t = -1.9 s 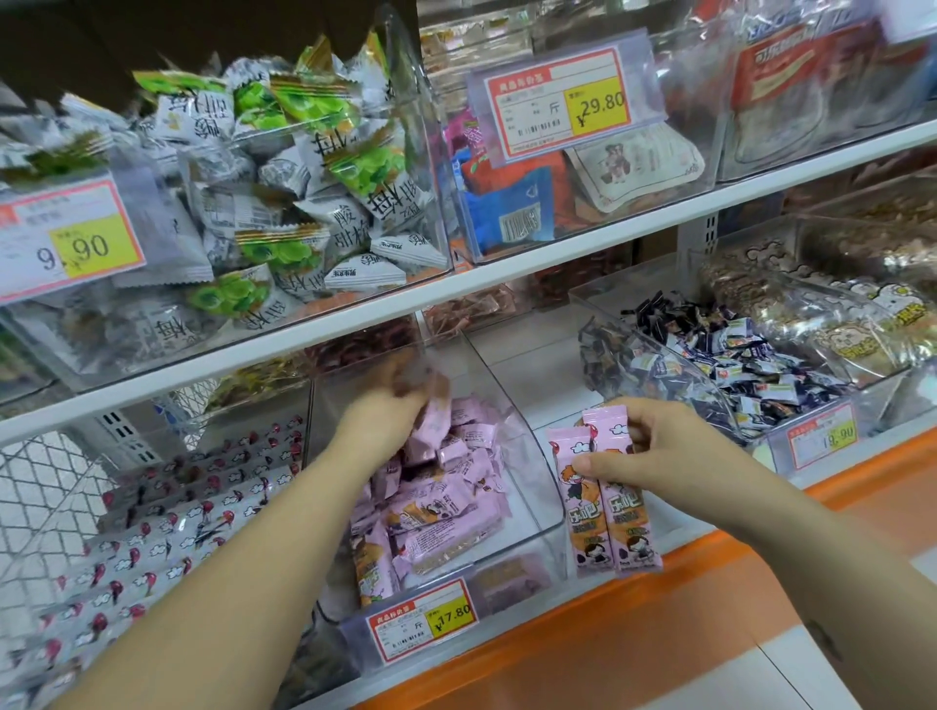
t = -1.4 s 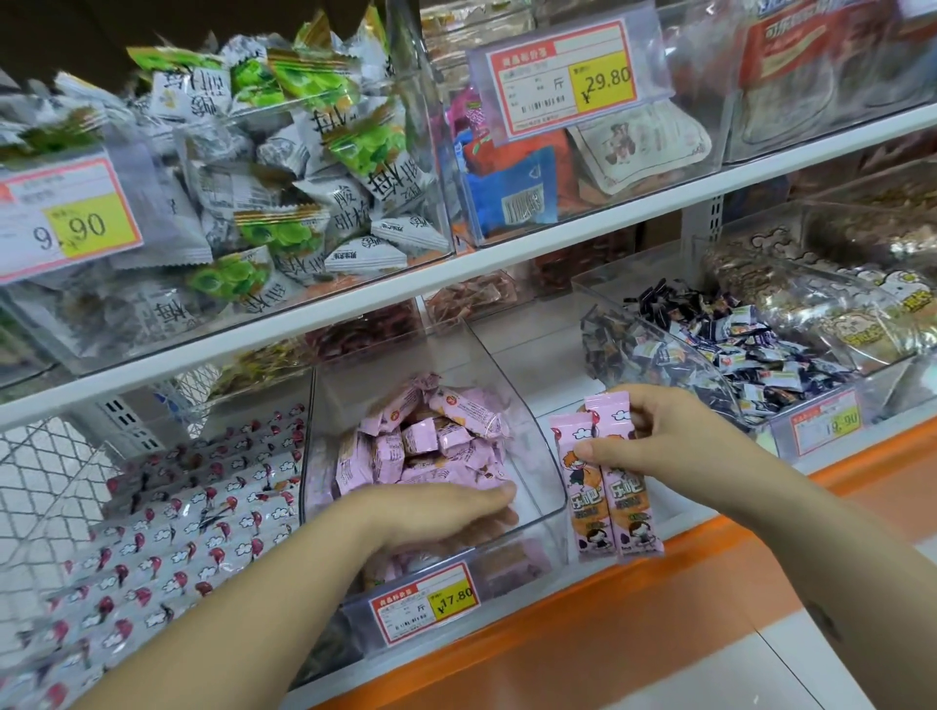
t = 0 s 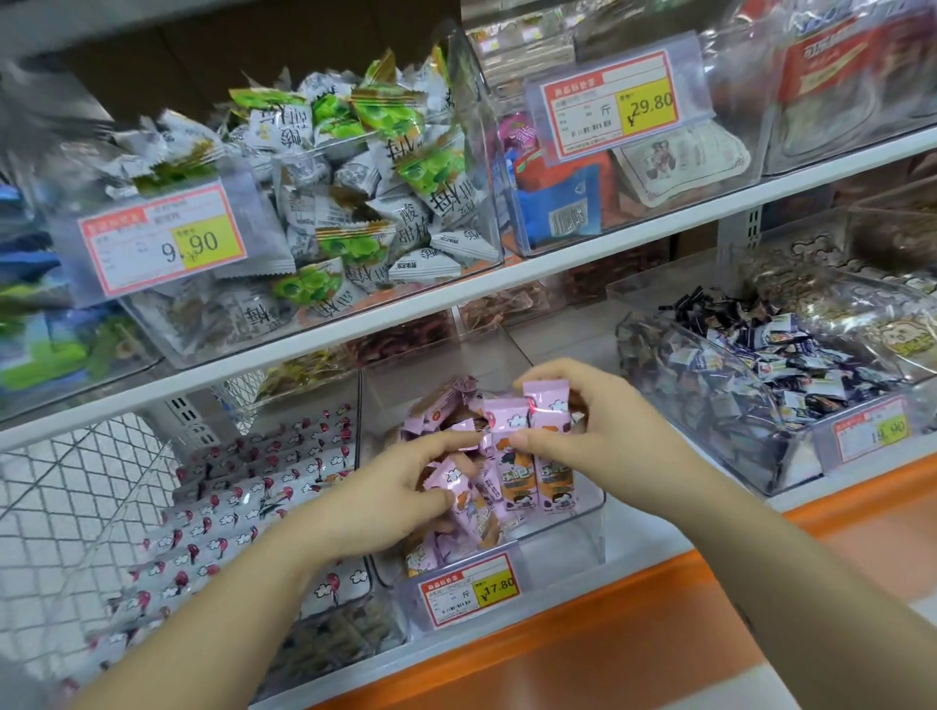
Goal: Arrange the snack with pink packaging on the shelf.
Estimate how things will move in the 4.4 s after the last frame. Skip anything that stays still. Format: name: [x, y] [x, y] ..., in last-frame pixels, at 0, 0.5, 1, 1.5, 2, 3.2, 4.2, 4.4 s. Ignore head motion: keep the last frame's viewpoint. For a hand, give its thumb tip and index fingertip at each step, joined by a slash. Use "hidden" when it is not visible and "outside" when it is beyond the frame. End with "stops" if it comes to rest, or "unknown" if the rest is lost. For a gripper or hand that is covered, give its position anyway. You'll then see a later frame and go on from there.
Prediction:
pair of pink snack packets: [531, 449] [544, 486] [568, 509] [567, 511] [565, 544] stops
pink snack packet: [466, 502] [499, 511] [516, 509] [511, 499] [519, 516] stops
left hand: [454, 487]/[490, 434] [501, 496]/[537, 451] [552, 515]/[555, 484] [555, 508]/[531, 508] [499, 427]/[549, 483] [463, 458]/[471, 431] [454, 454]/[445, 458] [449, 444]/[445, 460]
right hand: [503, 431]/[512, 387] [521, 490]/[517, 446] [549, 480]/[534, 435] [559, 450]/[556, 459] [523, 488]/[497, 474] [525, 481]/[510, 483] stops

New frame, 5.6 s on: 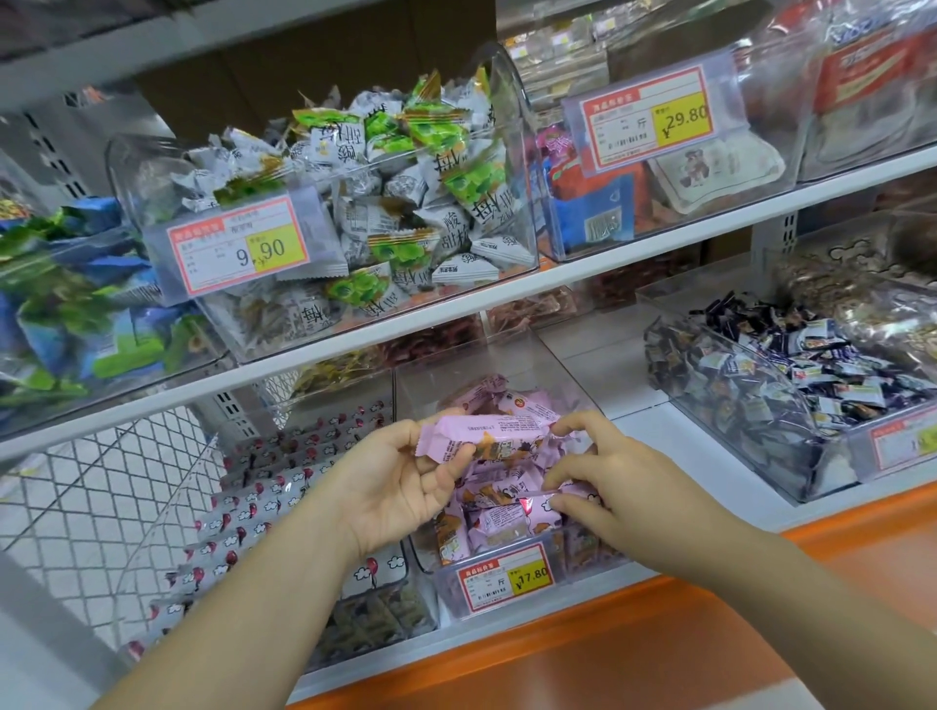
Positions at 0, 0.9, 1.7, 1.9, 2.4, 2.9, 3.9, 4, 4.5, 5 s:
pink snack packet: [485, 435] [518, 472] [503, 508] [511, 510] [511, 521] stops
pink snack packet: hidden hidden hidden hidden hidden hidden [449, 488] [464, 504] [488, 524] [496, 530]
left hand: [445, 445]/[471, 417] [517, 489]/[511, 461] [530, 512]/[524, 482] [528, 510]/[530, 494] [508, 494]/[519, 479] [502, 392]/[513, 362] [470, 486]/[450, 453] [487, 499]/[469, 466] [507, 534]/[478, 519] [399, 487]/[424, 460]
right hand: [544, 495]/[539, 489] [548, 490]/[539, 490] [541, 461]/[541, 472] [540, 474]/[536, 476] [543, 476]/[530, 458] [602, 420]/[588, 414] [590, 438]/[578, 425] [589, 439]/[578, 425] [593, 438]/[580, 424] [511, 426]/[501, 427]

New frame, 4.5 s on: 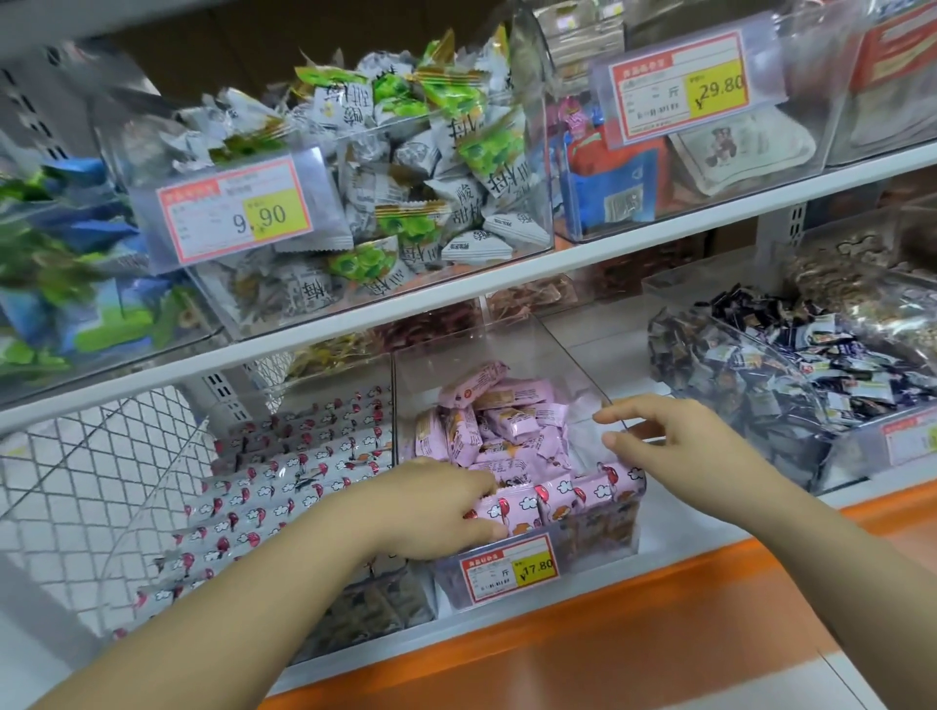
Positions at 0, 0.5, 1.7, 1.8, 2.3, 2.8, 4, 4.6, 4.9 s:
pink snack packet: [488, 514] [495, 520] [495, 520] hidden hidden hidden [447, 544] [462, 519] [474, 517]
pink snack packet: [447, 520] [447, 520] [412, 519] [403, 523] [420, 497] [434, 505] [338, 444] [343, 469] [385, 458]
left hand: [511, 525]/[480, 508] [400, 475]/[427, 447] [380, 497]/[404, 473] [377, 495]/[397, 464] [369, 496]/[386, 471] [371, 497]/[391, 471] [360, 441]/[363, 395] [343, 476]/[339, 442] [395, 451]/[387, 412]
right hand: [601, 428]/[587, 414] [519, 414]/[508, 414] [428, 486]/[427, 483] [435, 453]/[429, 459] [425, 500]/[458, 493] [432, 508]/[465, 485] [430, 551]/[432, 506] [452, 490]/[467, 497] [466, 486]/[480, 493]

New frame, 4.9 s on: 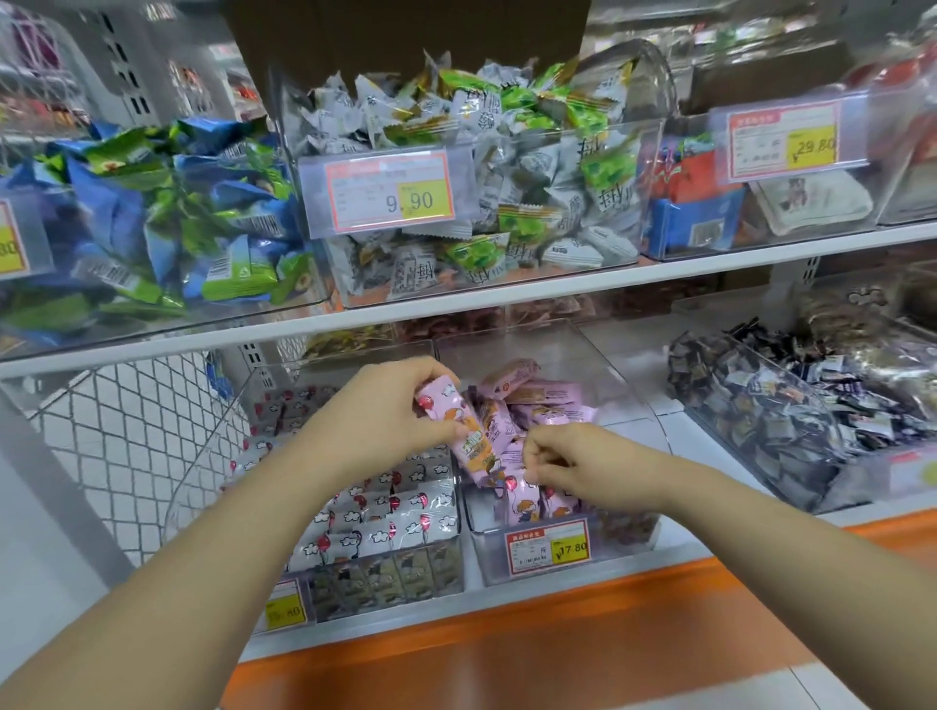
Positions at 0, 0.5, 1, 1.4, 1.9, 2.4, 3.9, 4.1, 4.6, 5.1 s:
pink snack packet: [463, 432] [474, 456] [496, 508] [490, 516] stops
pink snack packet: hidden hidden hidden hidden hidden hidden [520, 467] [509, 468] [497, 437] [433, 413]
left hand: [471, 427]/[462, 391] [492, 457]/[479, 426] [518, 499]/[501, 479] [525, 479]/[515, 470] [631, 492]/[588, 501] [638, 486]/[590, 499] [467, 430]/[485, 422] [463, 429]/[481, 422] [463, 430]/[469, 391] [420, 379]/[412, 355]
right hand: [521, 468]/[534, 475] [526, 471]/[538, 479] [524, 480]/[536, 487] [574, 415]/[559, 417] [640, 464]/[624, 444] [637, 446]/[622, 450] [549, 435]/[540, 433] [526, 468]/[543, 461] [528, 442]/[514, 429] [507, 412]/[493, 407]

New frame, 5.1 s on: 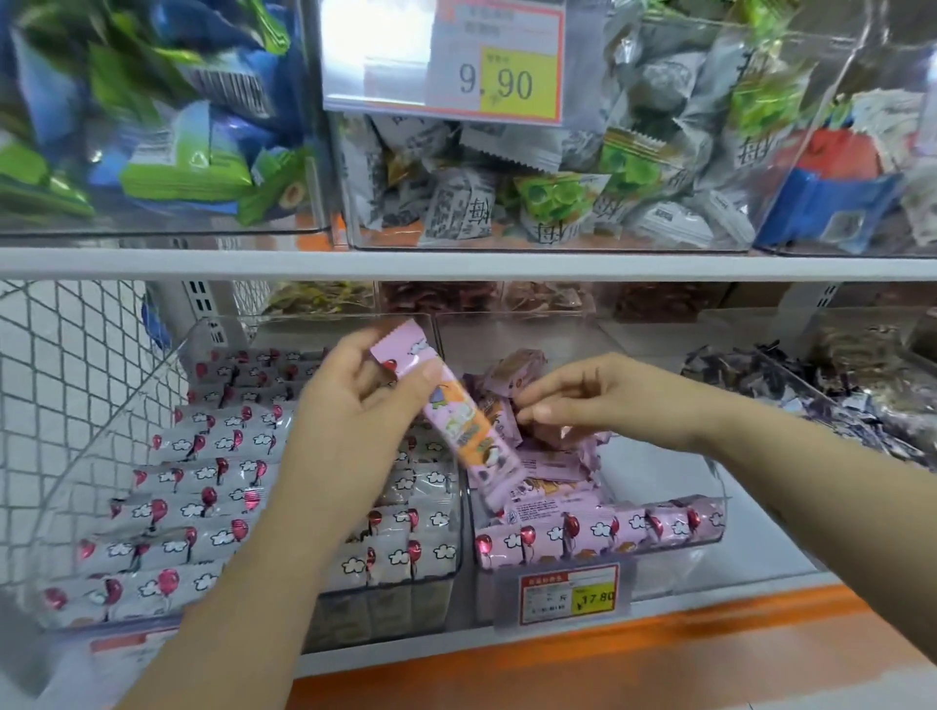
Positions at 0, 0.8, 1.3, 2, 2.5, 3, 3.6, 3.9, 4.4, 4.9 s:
pink snack packet: [449, 414] [419, 480] [453, 447] [541, 485] [520, 380] [510, 488] [502, 501] stops
pink snack packet: [553, 505] [544, 503] [580, 412] [573, 413] [611, 412] [548, 489] [535, 504] stops
pink snack packet: hidden hidden hidden hidden hidden hidden [561, 429] [556, 429] [604, 416] [570, 463]
left hand: [435, 365]/[425, 331] [422, 403]/[423, 374] [478, 373]/[471, 347] [532, 395]/[537, 401] [507, 343]/[491, 311] [540, 495]/[533, 458] [525, 479]/[518, 500] stops
right hand: [532, 419]/[511, 409] [501, 489]/[503, 499] [626, 352]/[635, 362] [584, 450]/[600, 451] [609, 412]/[630, 392] [528, 492]/[539, 472] [569, 432]/[556, 428] [556, 447]/[568, 408] [632, 400]/[628, 378] [590, 505]/[596, 475]

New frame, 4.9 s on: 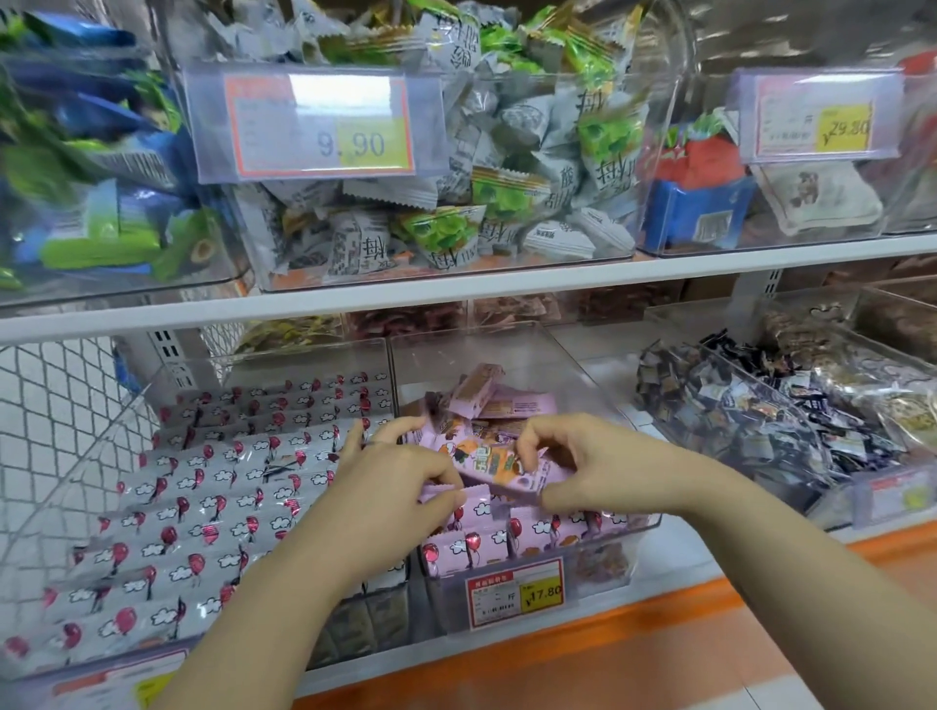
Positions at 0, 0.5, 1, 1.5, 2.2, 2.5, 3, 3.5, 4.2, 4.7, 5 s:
pink snack packet: [505, 466] [513, 413] [558, 454] [514, 494] stops
pink snack packet: hidden hidden hidden hidden hidden hidden [533, 471] [564, 398] [561, 430] [573, 435] [578, 445]
left hand: [467, 482]/[457, 509] [467, 482]/[458, 511] [467, 481]/[461, 504] [474, 477]/[467, 492] [507, 463]/[514, 470] [506, 464]/[511, 474] [507, 466]/[513, 475] [506, 470]/[514, 464] [595, 395]/[583, 414] [584, 415]/[586, 421] [586, 405]/[566, 450]
right hand: [528, 503]/[530, 475] [532, 436]/[512, 398] [530, 485]/[566, 472] [483, 488]/[512, 501] [521, 472]/[538, 465] [514, 474]/[536, 459] [504, 485]/[522, 473] [580, 448]/[592, 421] [541, 458]/[583, 474] [568, 412]/[571, 366] [572, 427]/[583, 398]

